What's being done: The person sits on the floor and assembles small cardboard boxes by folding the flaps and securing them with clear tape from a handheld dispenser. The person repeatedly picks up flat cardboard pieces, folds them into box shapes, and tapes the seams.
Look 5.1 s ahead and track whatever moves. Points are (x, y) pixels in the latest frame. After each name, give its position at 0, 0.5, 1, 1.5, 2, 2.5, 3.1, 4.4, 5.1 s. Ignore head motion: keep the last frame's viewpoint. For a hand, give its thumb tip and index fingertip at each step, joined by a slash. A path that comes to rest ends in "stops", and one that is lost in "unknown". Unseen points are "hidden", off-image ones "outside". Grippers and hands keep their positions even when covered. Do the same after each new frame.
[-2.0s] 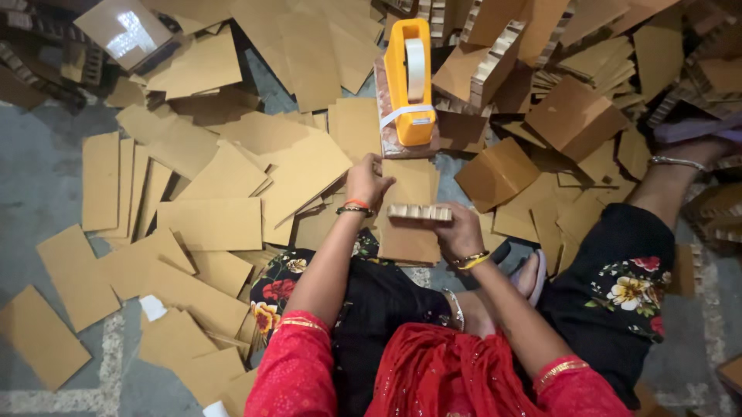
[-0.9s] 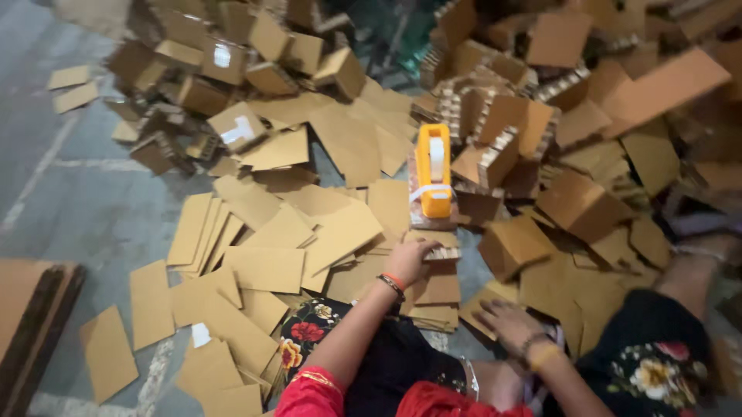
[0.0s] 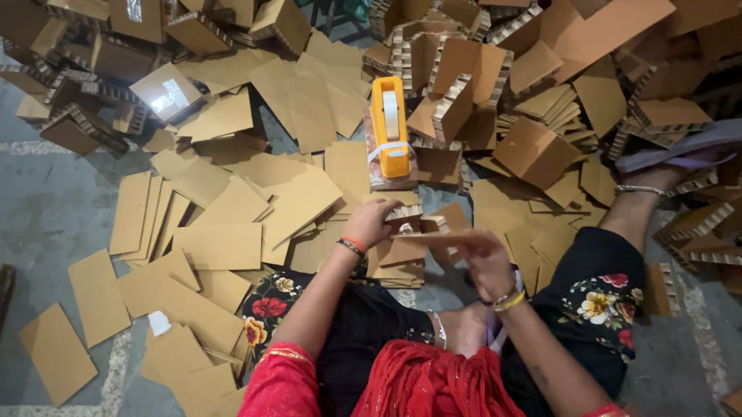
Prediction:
flat tan cardboard sheet: (441, 240) (413, 259) (397, 259) (385, 260) (397, 247) stops
left hand: (391, 225)/(400, 205) (385, 226)/(398, 206) (393, 231)/(404, 211) (393, 244)/(398, 209) (392, 222)/(394, 206) (375, 217)/(376, 217) (356, 202)/(355, 197) (355, 188)/(360, 185) (388, 225)/(393, 211)
right hand: (458, 248)/(460, 238) (420, 274)/(411, 267) (414, 262)/(393, 243) (410, 272)/(396, 240) (400, 229)/(391, 189) (408, 224)/(401, 206) (411, 224)/(403, 207) (407, 229)/(403, 209) (409, 228)/(410, 199)

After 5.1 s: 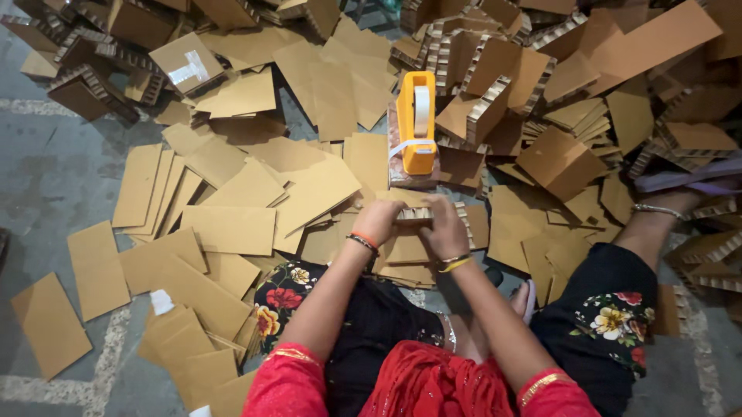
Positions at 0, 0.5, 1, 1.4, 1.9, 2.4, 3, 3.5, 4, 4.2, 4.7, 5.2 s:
honeycomb cardboard corner piece: (410, 228) (408, 223) (410, 220) (412, 212) (413, 213) (421, 212) (440, 213) (414, 210) (407, 207) (405, 206) (413, 209) (414, 207)
flat tan cardboard sheet: (406, 249) (403, 243) (406, 241) (411, 231) (406, 233) (417, 229) (444, 200) (404, 228) (405, 223) (404, 222) (408, 227) (411, 222)
left hand: (399, 222)/(404, 208) (399, 226)/(402, 201) (398, 216)/(401, 198) (395, 207)/(409, 188) (411, 211)/(413, 190) (402, 203)/(418, 190) (415, 212)/(427, 197) (393, 198)/(372, 162) (392, 198)/(401, 184) (394, 199)/(401, 180) (398, 202)/(404, 186) (396, 197)/(409, 184)
right hand: (421, 228)/(426, 198) (418, 223)/(429, 201) (414, 214)/(427, 189) (428, 157)/(431, 170) (420, 214)/(432, 218) (422, 183)/(429, 187) (475, 192)/(460, 191) (426, 211)/(428, 185) (416, 140)/(422, 150) (420, 190)/(420, 202) (419, 206)/(441, 190) (418, 176)/(425, 178)

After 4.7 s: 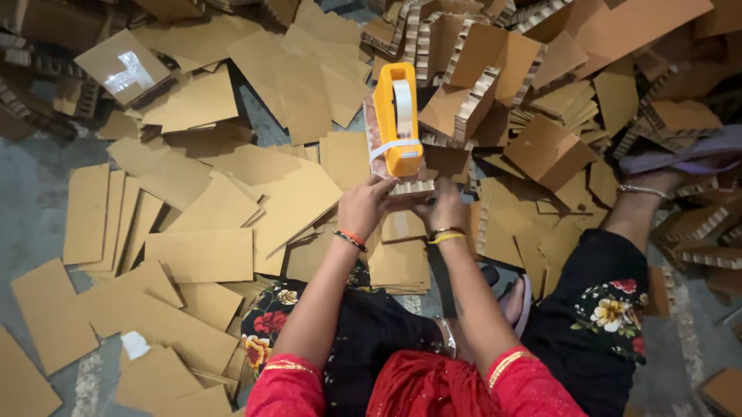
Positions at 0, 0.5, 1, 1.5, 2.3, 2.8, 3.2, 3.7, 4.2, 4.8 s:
honeycomb cardboard corner piece: (406, 205) (409, 205) (408, 199) (429, 214) (402, 217) (400, 212) (401, 212) (402, 207) (400, 203) (442, 236)
flat tan cardboard sheet: (402, 225) (407, 221) (407, 215) (432, 203) (402, 223) hidden hidden hidden hidden (446, 230)
brown honeycomb cardboard corner piece: (473, 226) (473, 226) (473, 226) (473, 226) (462, 231) (502, 193) (512, 136) stops
left hand: (390, 200)/(395, 183) (388, 196)/(401, 180) (396, 187)/(406, 176) (408, 223)/(429, 211) (390, 211)/(406, 192) (387, 230)/(396, 178) (387, 217)/(395, 192) (399, 209)/(393, 190) (398, 211)/(397, 192) (432, 250)/(451, 239)
right hand: (412, 201)/(433, 181) (408, 168)/(414, 169) (407, 168)/(423, 162) (429, 184)/(440, 181) (440, 253)/(442, 219) (509, 212)/(521, 190) (409, 159)/(414, 149) (411, 219)/(410, 228) (401, 181)/(401, 183) (472, 236)/(465, 221)

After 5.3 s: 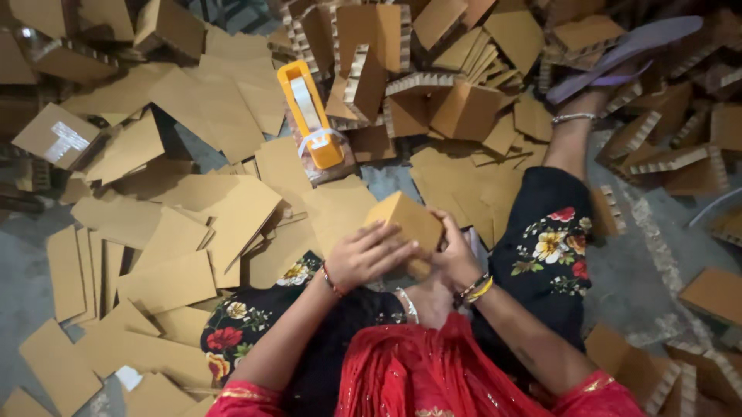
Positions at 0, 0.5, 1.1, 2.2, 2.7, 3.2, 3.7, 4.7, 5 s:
honeycomb cardboard corner piece: (403, 232) (163, 158) hidden hidden hidden hidden hidden hidden hidden
flat tan cardboard sheet: (403, 222) (156, 153) hidden hidden hidden hidden hidden hidden hidden
brown honeycomb cardboard corner piece: (413, 102) (413, 102) (414, 112) (395, 183) (395, 183) (395, 183) (395, 183) (407, 191) hidden
brown honeycomb cardboard corner piece: (466, 111) (466, 111) (458, 126) (386, 245) (348, 244) (353, 244) (362, 233) (351, 215) (350, 221)
left hand: (396, 255)/(416, 240) (188, 209)/(166, 188) (349, 205)/(320, 184) (342, 213)/(323, 188) (342, 210)/(326, 191) (356, 213)/(352, 212) (356, 226)/(355, 204) (338, 215)/(335, 194) (339, 215)/(336, 196)
right hand: (416, 255)/(425, 213) (463, 195)/(462, 195) (466, 150)/(487, 128) (420, 222)/(407, 210) (376, 228)/(354, 221) (370, 222)/(346, 199) (427, 206)/(421, 189) (423, 198)/(429, 181) (481, 126)/(484, 99)

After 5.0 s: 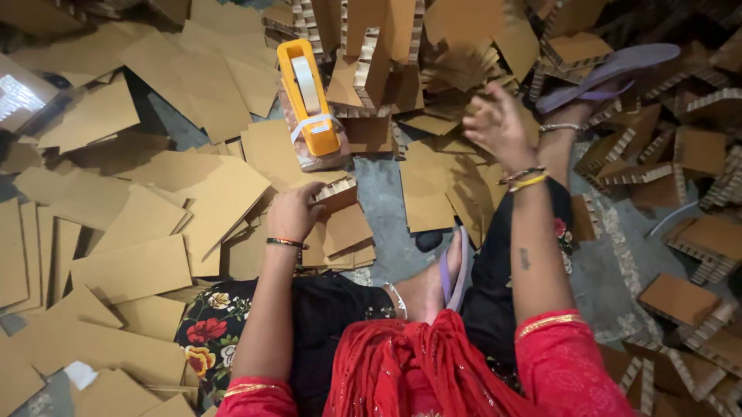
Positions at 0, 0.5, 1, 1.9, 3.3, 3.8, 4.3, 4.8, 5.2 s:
brown honeycomb cardboard corner piece: (340, 213) (341, 214) (341, 214) (345, 213) (344, 216) (330, 201) (326, 198) (335, 199) (332, 196)
flat tan cardboard sheet: hidden (430, 192) (412, 202) (524, 151) (341, 240) (336, 224) (331, 220) (337, 222) (336, 214)
left hand: (323, 206)/(321, 185) (324, 206)/(324, 186) (325, 207)/(325, 186) (327, 207)/(327, 186) (338, 216)/(337, 191) (308, 197)/(311, 179) (313, 197)/(314, 174) (316, 197)/(320, 174) (311, 191)/(318, 174)
right hand: (476, 125)/(481, 98) (413, 204)/(435, 166) (400, 219)/(413, 181) (520, 155)/(529, 157) (352, 218)/(369, 191) (345, 176)/(345, 158) (337, 168)/(342, 179) (343, 199)/(363, 188) (320, 155)/(323, 154)

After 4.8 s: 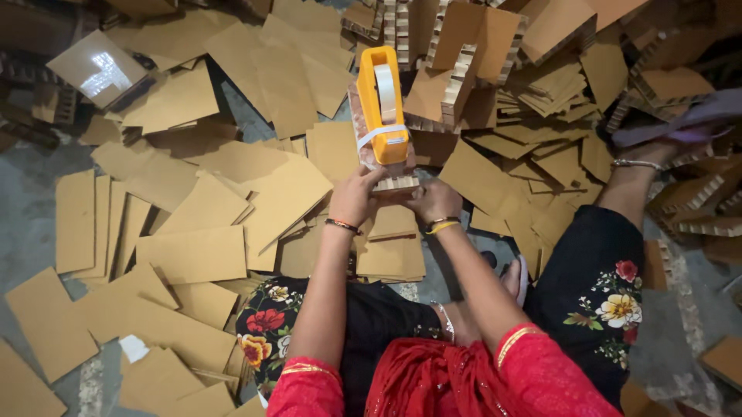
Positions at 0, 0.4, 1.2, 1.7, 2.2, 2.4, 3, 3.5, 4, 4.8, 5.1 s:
brown honeycomb cardboard corner piece: (393, 200) (394, 197) (395, 169) (394, 197) (389, 200) (395, 198) (397, 197) (434, 197) (400, 195) (402, 191) (400, 186)
flat tan cardboard sheet: (392, 224) (395, 215) (395, 164) (394, 215) (389, 220) (393, 220) (399, 214) (437, 190) hidden hidden hidden
left hand: (377, 196)/(384, 174) (373, 190)/(382, 174) (380, 184)/(346, 160) (381, 191)/(383, 173) (384, 194)/(387, 175) (386, 192)/(389, 174) (386, 192)/(393, 175) (420, 217)/(436, 201) (388, 198)/(394, 164) (386, 193)/(393, 168) (390, 192)/(390, 167)
right hand: (399, 201)/(420, 193) (385, 155)/(387, 154) (413, 189)/(429, 167) (404, 159)/(405, 150) (396, 168)/(406, 182) (404, 198)/(409, 211) (395, 156)/(402, 160) (458, 191)/(461, 180) (399, 196)/(403, 177) (409, 191)/(416, 210) (409, 122)/(410, 119)

